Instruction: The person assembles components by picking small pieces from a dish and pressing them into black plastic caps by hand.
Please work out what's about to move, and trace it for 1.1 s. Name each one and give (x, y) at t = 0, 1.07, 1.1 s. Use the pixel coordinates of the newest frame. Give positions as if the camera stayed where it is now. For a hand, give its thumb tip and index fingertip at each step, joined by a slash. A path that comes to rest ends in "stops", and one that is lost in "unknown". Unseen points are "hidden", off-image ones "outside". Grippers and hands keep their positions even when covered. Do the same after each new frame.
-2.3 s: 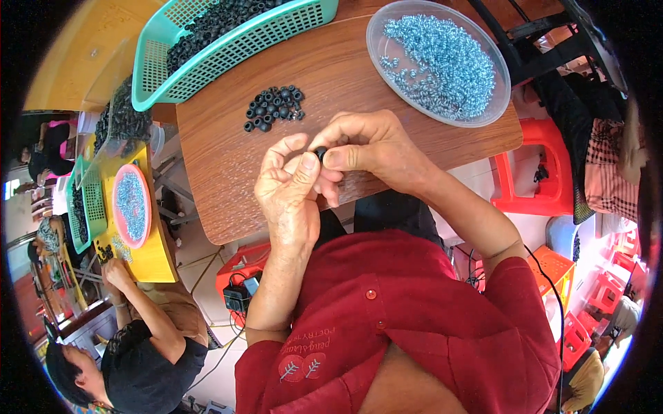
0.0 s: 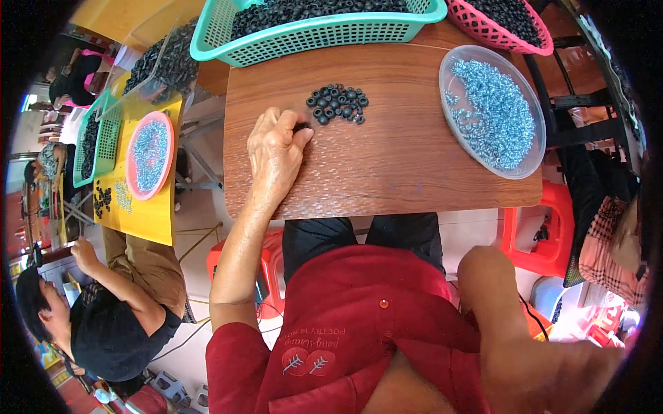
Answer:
black plastic cap: (301, 127) (358, 163) (358, 164)
left hand: (302, 136)/(298, 123) (348, 163)/(348, 151) (349, 164)/(350, 151)
right hand: outside (367, 168)/(365, 156) (368, 169)/(365, 156)

